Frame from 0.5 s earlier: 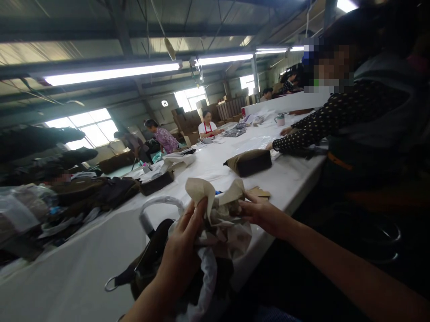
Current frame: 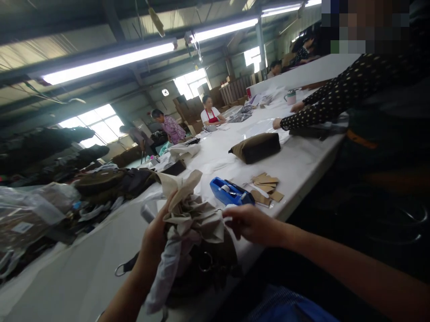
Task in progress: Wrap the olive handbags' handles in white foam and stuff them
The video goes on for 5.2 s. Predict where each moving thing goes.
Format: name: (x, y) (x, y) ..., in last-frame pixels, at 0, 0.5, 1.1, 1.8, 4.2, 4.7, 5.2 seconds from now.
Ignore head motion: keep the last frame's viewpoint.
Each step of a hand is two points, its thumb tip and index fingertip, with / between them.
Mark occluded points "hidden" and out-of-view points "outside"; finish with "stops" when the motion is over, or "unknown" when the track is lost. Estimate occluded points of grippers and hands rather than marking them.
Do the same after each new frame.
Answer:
olive handbag with white-wrapped handles: (191, 264) (187, 267) (185, 252) (185, 260) (197, 234) (201, 241) (184, 262)
beige stuffing paper sheet: (191, 213) (190, 232) (176, 218) (185, 225) hidden hidden hidden
left hand: (181, 218)/(182, 196) (186, 243)/(190, 218) (171, 219)/(167, 213) (175, 237)/(178, 218) unknown
right hand: (225, 222)/(218, 225) (218, 238)/(207, 236) (225, 235)/(209, 235) (226, 248)/(202, 243) (189, 257)/(187, 264) (204, 223)/(206, 233) (200, 207)/(201, 210)

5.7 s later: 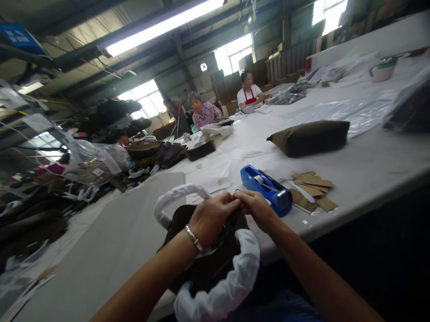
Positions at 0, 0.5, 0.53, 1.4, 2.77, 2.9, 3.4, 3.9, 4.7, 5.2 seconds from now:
olive handbag with white-wrapped handles: (205, 250) (203, 254) (203, 254) (215, 246) (198, 249) (198, 252) (204, 249) (196, 253) (177, 249) (174, 250)
left hand: (230, 209)/(241, 204) (229, 213)/(235, 210) (229, 214)/(236, 210) (182, 231)/(185, 237) outside/(196, 303) (179, 255)/(168, 236) (175, 244)/(181, 229) (183, 262)/(177, 235) (157, 242)/(162, 227) unknown
right hand: (233, 194)/(232, 202) (228, 198)/(228, 201) (228, 198)/(228, 201) (246, 185)/(248, 190) (223, 208)/(225, 201) (225, 212)/(225, 207) (232, 220)/(223, 216) (237, 219)/(239, 230) (207, 199)/(202, 198) (219, 198)/(215, 200)

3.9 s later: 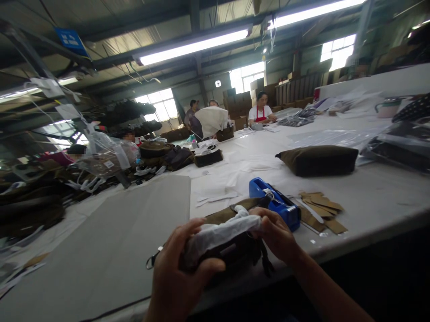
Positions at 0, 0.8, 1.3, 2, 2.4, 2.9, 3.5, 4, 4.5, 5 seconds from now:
olive handbag with white-wrapped handles: (218, 246) (197, 241) (194, 242) (191, 242) (208, 254) (210, 260) (211, 265) (223, 272) (203, 246) (208, 253)
white serrated foam tie strip: hidden hidden (221, 212) (222, 152) (251, 199) (257, 277) (246, 226) (209, 190) (231, 202) (227, 217)
left hand: (211, 249)/(202, 226) (179, 232)/(185, 219) unknown
right hand: (259, 220)/(256, 233) (227, 199)/(219, 198) (226, 205)/(221, 207) (225, 166)/(224, 170) (239, 206)/(241, 202) (258, 243)/(252, 241) (254, 216)/(248, 209) (221, 194)/(216, 186) (243, 219)/(233, 221) (233, 231)/(221, 239)

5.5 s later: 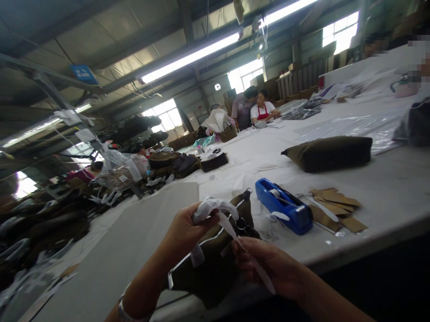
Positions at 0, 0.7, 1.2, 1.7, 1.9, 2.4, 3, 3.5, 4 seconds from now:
olive handbag with white-wrapped handles: (212, 261) (212, 267) (216, 269) (218, 271) (220, 273) (219, 272) (208, 287) (220, 286) (223, 281)
white serrated foam tie strip: (243, 249) (228, 248) (233, 255) (230, 247) (226, 241) (217, 225) (209, 222) (231, 244) (218, 217)
left hand: (221, 218)/(216, 218) (213, 207)/(212, 239) (201, 202)/(200, 225) (203, 198)/(204, 217) (202, 197)/(206, 209) (204, 203)/(205, 207) (194, 201)/(197, 197) (204, 204)/(205, 198) (209, 201)/(209, 197)
right hand: (240, 238)/(234, 252) (224, 219)/(226, 230) (228, 228)/(227, 227) (222, 231)/(215, 225) (215, 227)/(210, 217) (216, 229)/(209, 230) (224, 252)/(211, 250) (252, 265)/(216, 266) (224, 233)/(213, 234)

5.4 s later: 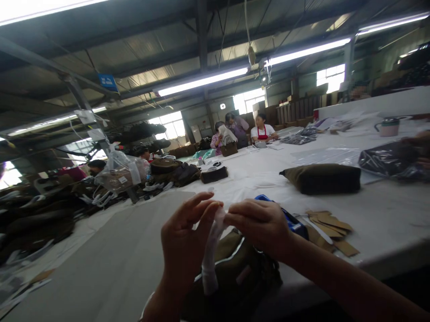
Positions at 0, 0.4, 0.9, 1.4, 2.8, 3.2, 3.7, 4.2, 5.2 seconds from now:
olive handbag with white-wrapped handles: (232, 279) (230, 287) (218, 251) (219, 233) (206, 245) stops
white serrated foam tie strip: (223, 215) (244, 258) (228, 236) (217, 220) stops
thin clear plastic loop fastener: hidden hidden hidden hidden (258, 234) (250, 232) (254, 241) (261, 258) (258, 271)
left hand: (213, 204)/(204, 194) (210, 204)/(222, 208) (210, 200)/(201, 190) (217, 221)/(210, 202) (249, 268)/(255, 258) (234, 253)/(233, 240) (243, 255)/(244, 242) (264, 262)/(266, 257) (253, 274)/(259, 283)
right hand: (231, 224)/(221, 225) (251, 226)/(245, 212) (258, 254)/(251, 237) (277, 245)/(271, 240) (264, 235)/(260, 231) (258, 235)/(255, 236) (262, 238)/(260, 239) (263, 251)/(262, 260) (269, 267)/(258, 251)

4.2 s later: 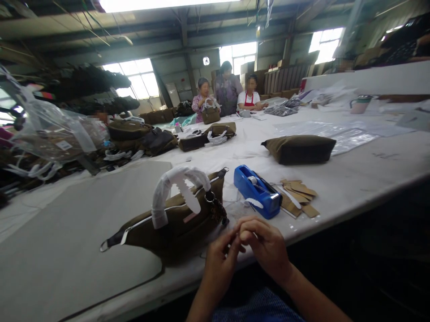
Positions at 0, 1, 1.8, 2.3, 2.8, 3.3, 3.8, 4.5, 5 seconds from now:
olive handbag with white-wrapped handles: (175, 225) (175, 225) (174, 229) (175, 224) (179, 223) (180, 218) (177, 219) (181, 219) (181, 216)
white serrated foam tie strip: (188, 196) (188, 196) (186, 195) (187, 199) (189, 206) (182, 196) (176, 197) stops
thin clear plastic loop fastener: (239, 234) (233, 245) hidden hidden hidden hidden hidden (231, 205) (225, 206)
left hand: (241, 238)/(243, 230) (229, 249)/(233, 255) (212, 210)/(205, 193) (207, 209)/(200, 194) (198, 203)/(206, 192) (203, 193)/(204, 177) (203, 192)/(197, 185) (208, 222)/(202, 212) (208, 220)/(205, 210)
right hand: (243, 230)/(241, 238) (246, 242)/(236, 228) (214, 202)/(210, 202) (206, 197)/(203, 197) (215, 210)/(211, 208) (212, 196)/(206, 195) (222, 234)/(218, 234) (239, 209)/(231, 204) (234, 209)/(226, 206)

